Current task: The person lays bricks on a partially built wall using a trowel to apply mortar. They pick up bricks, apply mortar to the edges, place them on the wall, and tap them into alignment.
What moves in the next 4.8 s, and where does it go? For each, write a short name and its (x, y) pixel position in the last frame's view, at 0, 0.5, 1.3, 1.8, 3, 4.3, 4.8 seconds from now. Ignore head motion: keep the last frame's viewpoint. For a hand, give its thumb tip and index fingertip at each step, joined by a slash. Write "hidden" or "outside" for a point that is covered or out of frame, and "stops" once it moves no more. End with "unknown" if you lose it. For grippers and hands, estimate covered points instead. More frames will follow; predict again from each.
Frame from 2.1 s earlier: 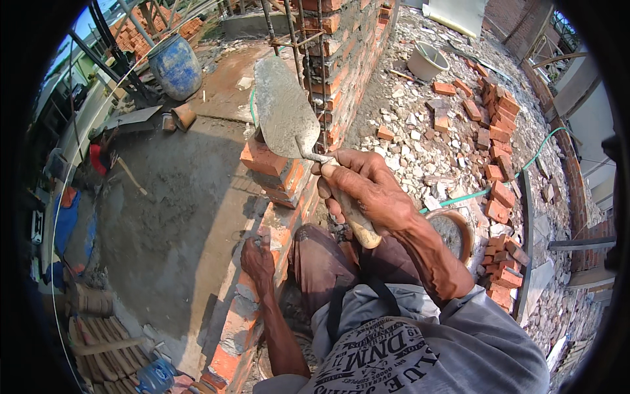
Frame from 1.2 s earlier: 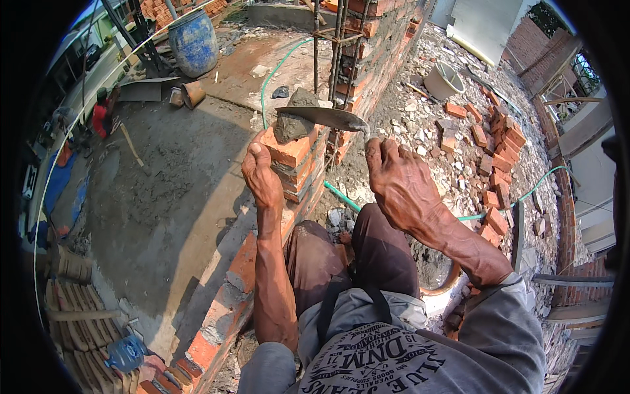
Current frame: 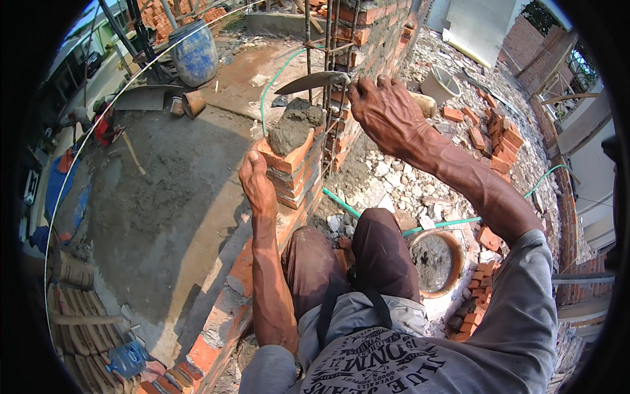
steel trowel with wooden handle: (343, 80) (363, 126) (343, 121) (354, 130) (292, 117) (371, 189) (442, 256)
left hand: (252, 149)/(266, 139) (251, 149)/(268, 139) (243, 150)/(264, 139) (246, 149)/(266, 139) (238, 159)/(255, 151) (230, 162)/(252, 153) (220, 158)/(237, 153)
right hand: (372, 113)/(365, 91) (377, 140)/(375, 150) (369, 124)/(384, 119) (362, 117)/(367, 127) (321, 131)/(330, 125) (391, 208)/(400, 220) (451, 265)/(451, 264)

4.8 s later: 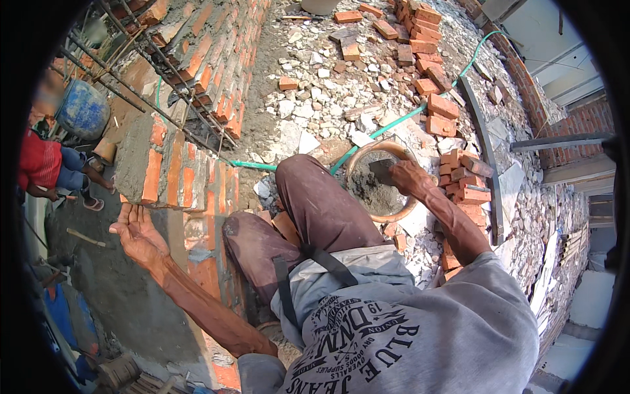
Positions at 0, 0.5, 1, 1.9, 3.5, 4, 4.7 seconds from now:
steel trowel with wooden handle: (389, 172) (407, 193) (243, 182) (134, 129) (119, 130) (190, 172) (258, 130)
left hand: (109, 227)/(126, 201) (107, 229)/(123, 206) (114, 228)/(134, 199) (120, 225)/(136, 195) (122, 221)/(138, 195) (121, 226)/(137, 195) unknown
right hand: (404, 177)/(404, 176) (416, 195)/(419, 194) (283, 169)/(295, 170) (156, 100)/(171, 87) (157, 120)/(154, 103) (215, 169)/(222, 154) (273, 129)/(291, 141)

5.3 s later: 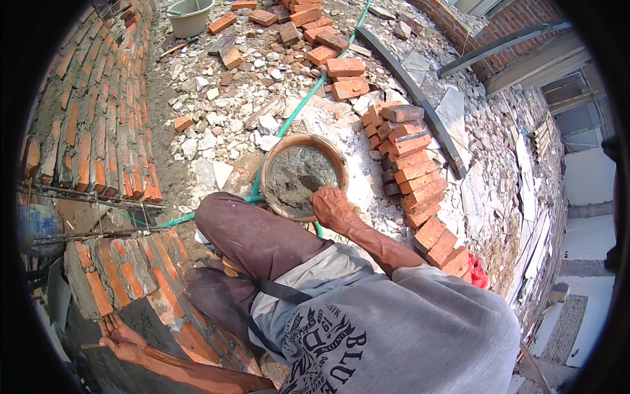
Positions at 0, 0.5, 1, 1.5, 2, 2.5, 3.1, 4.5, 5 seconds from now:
steel trowel with wooden handle: (314, 188) (327, 197) stops
orange clay brick: (412, 160) (412, 160) (411, 157) (111, 266) (64, 295) (66, 304) (80, 301) (75, 290) (78, 296)
left hand: (98, 341)/(99, 317) (93, 335)/(95, 313) (102, 342)/(101, 318) (102, 334)/(103, 306) (101, 328)/(100, 304) (102, 328)/(103, 307) (104, 325)/(104, 303) (105, 324)/(106, 304) (84, 327)/(82, 306)
right hand: (321, 203)/(322, 202) (387, 145)/(412, 153) (420, 162)/(410, 158) (147, 282)/(136, 276) (76, 315)/(81, 315) (74, 321)/(89, 324) (84, 281)/(63, 303) (81, 299)/(70, 287) (79, 290)/(64, 296)

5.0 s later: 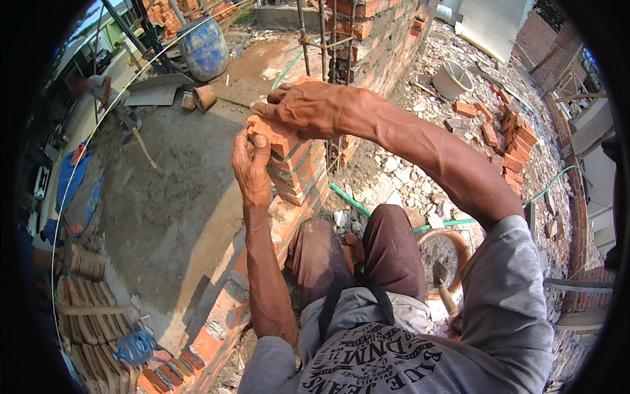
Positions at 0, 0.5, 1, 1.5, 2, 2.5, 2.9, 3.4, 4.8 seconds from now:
steel trowel with wooden handle: (442, 287) (444, 287) (469, 278) (374, 161) (356, 162) (367, 14) (330, 40) (395, 103) (423, 206)
orange clay brick: (282, 124) (293, 112) (294, 113) (295, 112) (292, 111) (294, 112) (290, 118) (293, 113) (296, 120)
left hand: (258, 138)/(256, 128) (276, 130)/(268, 126) (275, 130)/(266, 131) (279, 130)/(270, 134) (278, 129)/(270, 133) (277, 128)/(275, 140) (277, 128)/(273, 134) (274, 132)/(269, 135) (284, 144)/(278, 140)
right hand: (291, 124)/(267, 103) (446, 275)/(456, 272) (465, 292)/(472, 289) (366, 200)/(376, 202) (348, 193)/(359, 198) (331, 37)/(327, 30) (318, 45)/(314, 42) (373, 126)/(382, 135) (432, 260)/(442, 269)

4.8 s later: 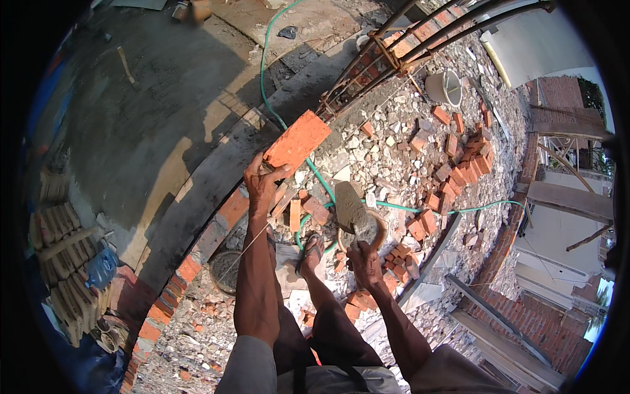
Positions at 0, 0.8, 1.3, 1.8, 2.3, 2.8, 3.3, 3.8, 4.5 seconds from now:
steel trowel with wooden handle: (355, 222) (307, 158) (309, 157) (304, 154) (309, 150) (314, 150) (311, 154) (353, 255) (359, 258)
orange clay brick: (296, 144) (297, 145) (296, 145) (294, 144) (294, 144) (294, 146) (292, 146) (284, 142) (261, 138)
left hand: (285, 164)/(280, 152) (287, 167)/(276, 154) (287, 166)/(276, 155) (289, 151)/(269, 134) (294, 152)/(277, 138) (291, 153)/(277, 137) (291, 154)/(276, 138) (287, 150)/(278, 133) (276, 148)/(266, 133)
right hand: (350, 251)/(355, 256) (317, 198)/(327, 175) (312, 198)/(321, 183) (310, 202)/(318, 187) (315, 199)/(324, 179) (317, 193)/(325, 183) (319, 199)/(325, 187) (346, 265)/(347, 269) (344, 308)/(345, 308)

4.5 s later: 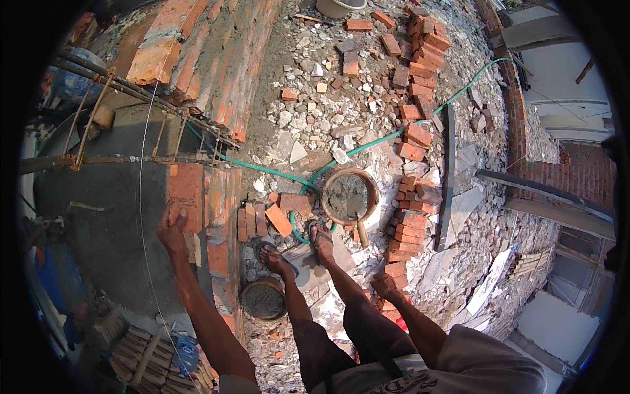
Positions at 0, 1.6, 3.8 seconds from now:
left hand: (183, 209)/(172, 200) (251, 318)/(246, 324) outside
right hand: (372, 282)/(373, 280) (383, 286)/(386, 283) (471, 73)/(465, 75)

